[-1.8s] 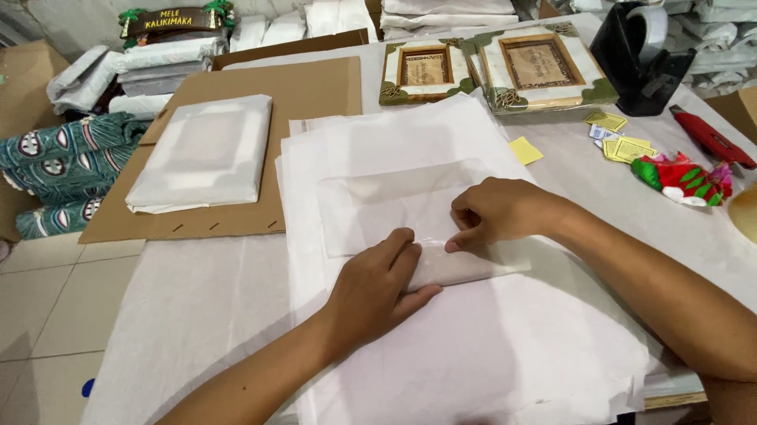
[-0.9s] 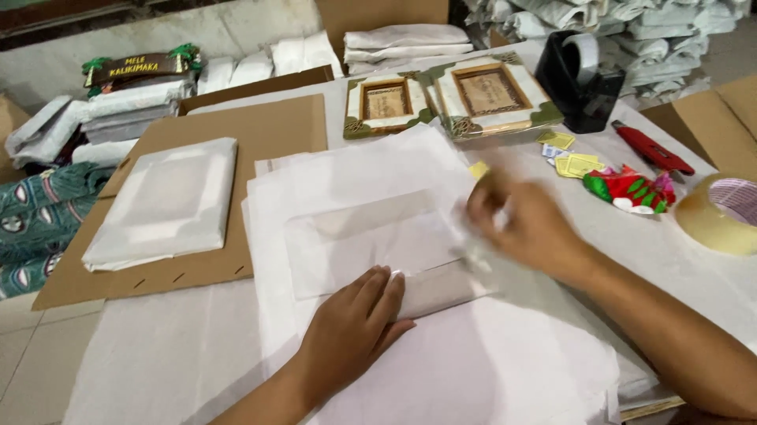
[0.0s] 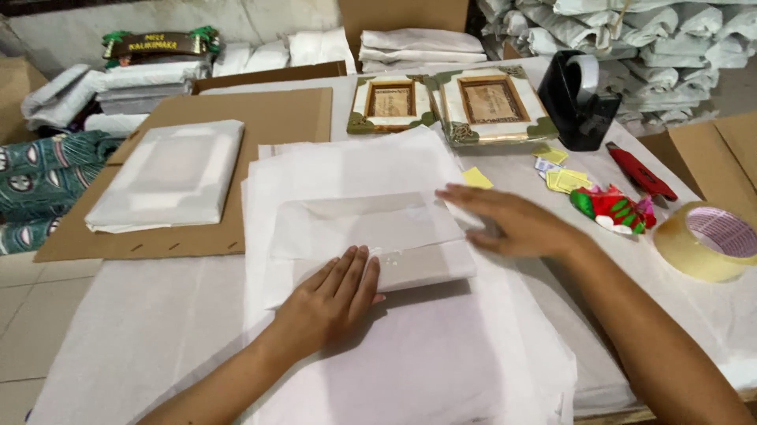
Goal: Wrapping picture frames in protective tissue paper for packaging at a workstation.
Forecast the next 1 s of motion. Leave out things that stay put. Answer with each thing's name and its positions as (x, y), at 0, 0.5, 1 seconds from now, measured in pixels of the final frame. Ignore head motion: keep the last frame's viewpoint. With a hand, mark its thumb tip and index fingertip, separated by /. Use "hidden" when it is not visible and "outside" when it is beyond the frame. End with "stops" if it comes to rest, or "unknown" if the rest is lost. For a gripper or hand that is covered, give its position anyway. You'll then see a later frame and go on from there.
tissue-wrapped picture frame: (369, 244) (360, 243) (192, 89)
left hand: (384, 293)/(374, 262) (364, 279)/(366, 250) (151, 93)/(102, 57)
right hand: (475, 237)/(440, 194) (461, 226)/(418, 210) (448, 226)/(440, 173)

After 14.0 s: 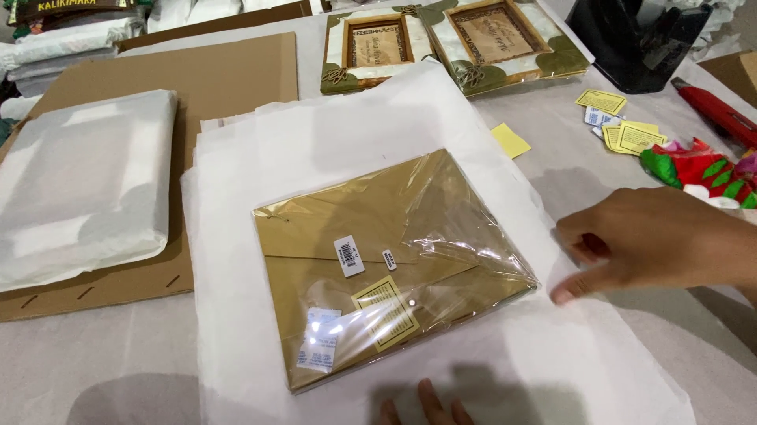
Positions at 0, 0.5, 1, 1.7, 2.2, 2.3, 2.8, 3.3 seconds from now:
picture frame in clear plastic: (384, 266) (384, 266) (384, 266) (377, 280) (381, 280) (381, 280) (380, 279) (391, 271)
white tissue paper sheet: (396, 283) (396, 283) (391, 296) (397, 299) (397, 294) (396, 294) (393, 297) (385, 292)
right hand: (559, 305)/(610, 267) (545, 281)/(617, 262) (557, 230)/(570, 234) (531, 247)/(544, 238) (519, 248)/(518, 235) (515, 251)/(511, 235) (504, 236)/(472, 196) (495, 254)/(461, 202)

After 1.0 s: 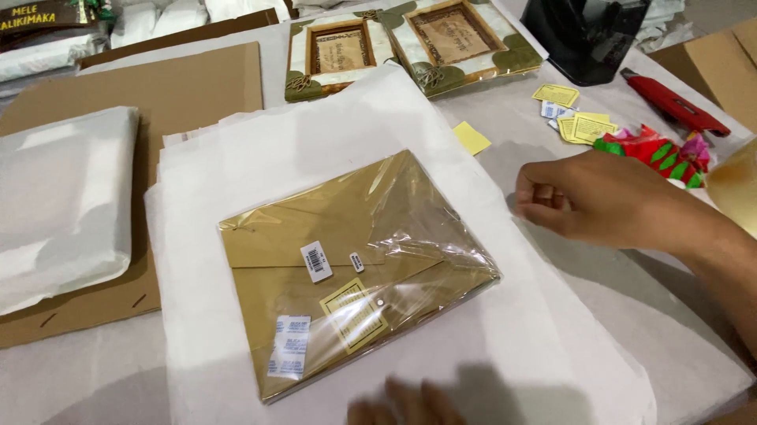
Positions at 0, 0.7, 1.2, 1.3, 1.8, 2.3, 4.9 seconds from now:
white tissue paper sheet: (367, 289) (373, 293) (371, 287) (371, 287) (368, 291) (363, 287) (356, 269)
right hand: (519, 212)/(532, 215) (497, 231)/(509, 221) (483, 231)/(481, 220) (480, 235)/(475, 220) (467, 221)/(435, 186) (460, 239)/(426, 192) unknown

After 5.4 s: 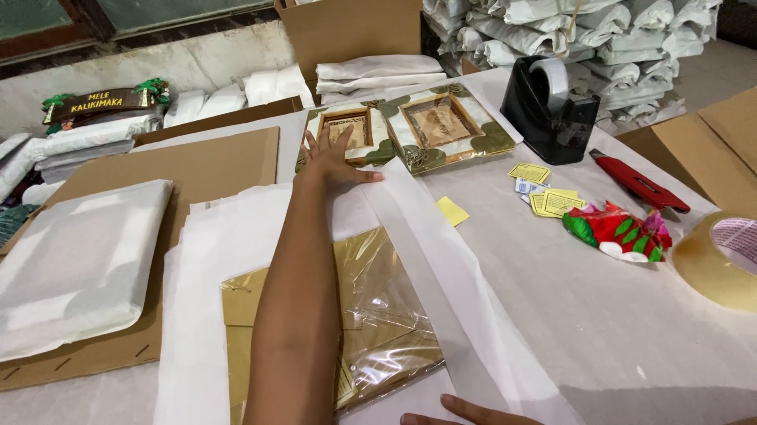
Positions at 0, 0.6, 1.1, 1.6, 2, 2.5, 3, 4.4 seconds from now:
white tissue paper sheet: (349, 333) (351, 331) (350, 331) (318, 368) (315, 361) (307, 365) (316, 355) (324, 356)
left hand: (384, 180)/(350, 126) (384, 177)/(351, 126) (371, 168)/(332, 115) (298, 149)/(291, 124) (188, 344)/(141, 352) (189, 359)/(138, 406) (185, 348)/(166, 377) (225, 347)/(212, 304)

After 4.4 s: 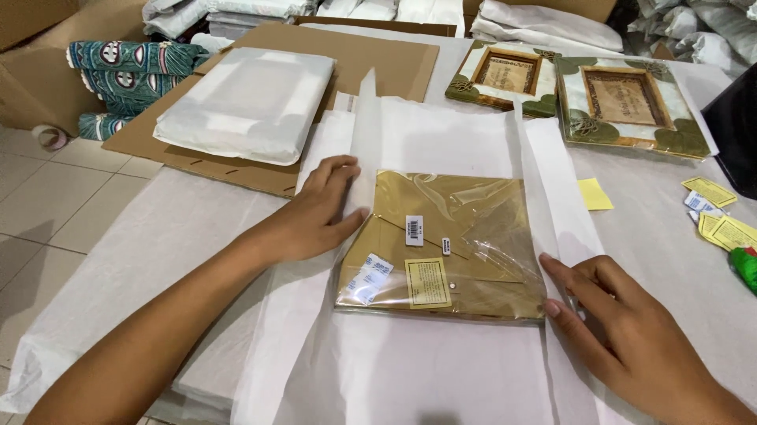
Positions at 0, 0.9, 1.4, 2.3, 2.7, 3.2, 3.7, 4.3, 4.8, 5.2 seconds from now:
white tissue paper sheet: (440, 257) (443, 259) (442, 259) (444, 260) (445, 259) (447, 260) (448, 264) (445, 267) (435, 257) (428, 275)
left hand: (365, 210)/(359, 174) (359, 295)/(378, 173) (361, 306)/(388, 188) (367, 317)/(361, 211) (364, 311)/(340, 299) (345, 333)/(360, 304) (341, 356)/(361, 305) outside/(373, 417) (325, 398)/(297, 349) (270, 396)/(262, 379)

